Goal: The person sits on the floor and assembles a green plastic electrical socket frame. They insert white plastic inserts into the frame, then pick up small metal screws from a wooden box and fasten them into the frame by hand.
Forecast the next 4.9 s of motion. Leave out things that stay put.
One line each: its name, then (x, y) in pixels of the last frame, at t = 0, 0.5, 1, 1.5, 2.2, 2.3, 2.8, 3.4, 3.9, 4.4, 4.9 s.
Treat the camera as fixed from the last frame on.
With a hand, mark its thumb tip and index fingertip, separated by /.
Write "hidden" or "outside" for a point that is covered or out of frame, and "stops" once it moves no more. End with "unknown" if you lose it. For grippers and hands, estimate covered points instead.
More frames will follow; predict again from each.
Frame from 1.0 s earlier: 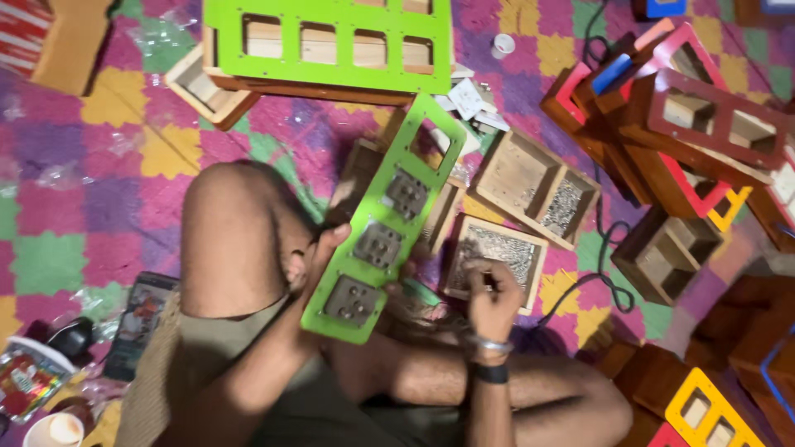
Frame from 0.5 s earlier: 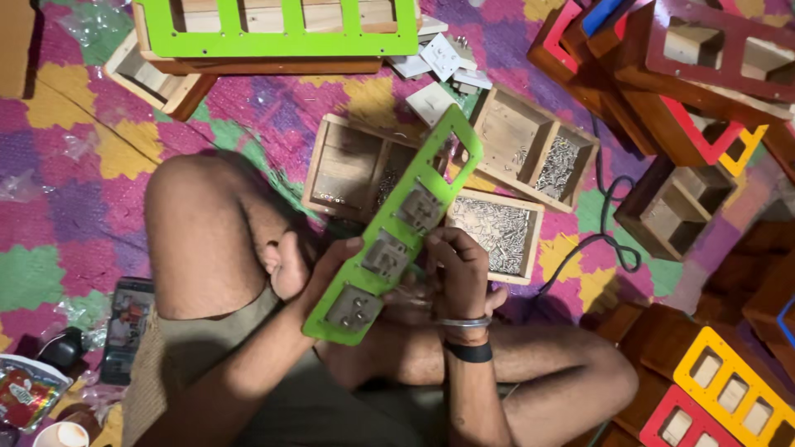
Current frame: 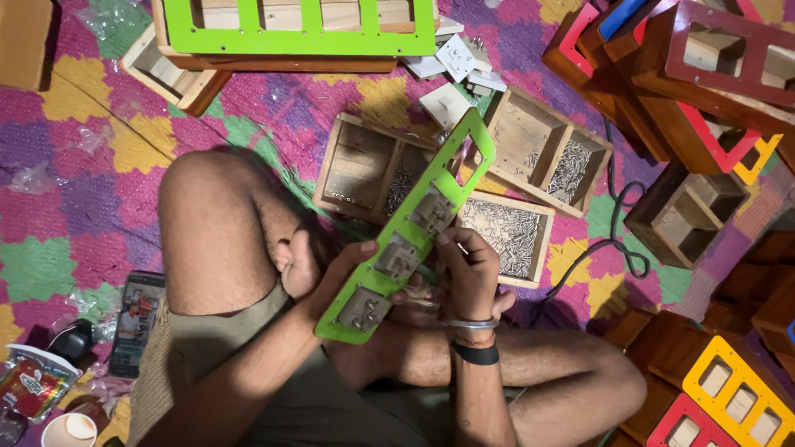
green socket frame with three inserts: (407, 228) (403, 226) (403, 227) (405, 231) (405, 228) (407, 230) (406, 230) (405, 230) (409, 233) (389, 221) (394, 226)
left hand: (370, 242)/(418, 250) (370, 239)/(411, 249) (369, 237)/(416, 243) (368, 239)/(414, 245) (366, 239)/(415, 245) (369, 238)/(416, 246) (370, 239)/(418, 247) (370, 240)/(418, 249) (358, 232)/(404, 238) (342, 224)/(390, 224) (351, 227)/(399, 232)
right hand: (443, 239)/(439, 240) (437, 239)/(439, 236) (427, 242)/(436, 238) (428, 243)/(435, 236) (447, 239)/(439, 242) (442, 239)/(436, 244) (440, 240)/(438, 238) (435, 243)/(439, 236) (437, 245)/(446, 253) (467, 262)/(442, 223) (437, 250)/(438, 231)

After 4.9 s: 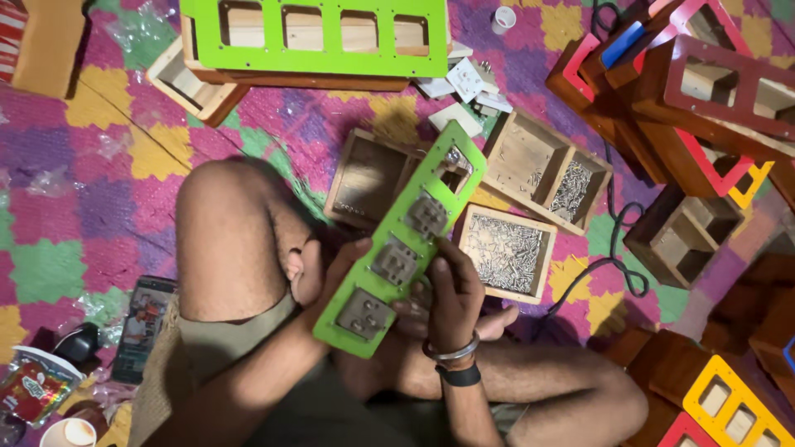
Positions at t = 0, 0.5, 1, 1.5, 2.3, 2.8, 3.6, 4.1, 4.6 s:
green socket frame with three inserts: (401, 240) (386, 223) (397, 234) (400, 238) (403, 241) (402, 241) (406, 242) stops
left hand: (360, 240)/(406, 246) (351, 229)/(401, 239) (367, 239)/(412, 247) (362, 239)/(405, 248) (372, 242)/(414, 251) (368, 240)/(409, 249) (378, 246)/(417, 258) (384, 256)/(423, 269) (383, 254)/(423, 265)
right hand: (441, 265)/(442, 246) (490, 275)/(494, 268) (470, 270)/(474, 262) (467, 270)/(469, 250) (465, 270)/(465, 253) (466, 271)/(466, 252) (442, 261)/(444, 254) (445, 257)/(438, 256) (443, 254)/(438, 255)

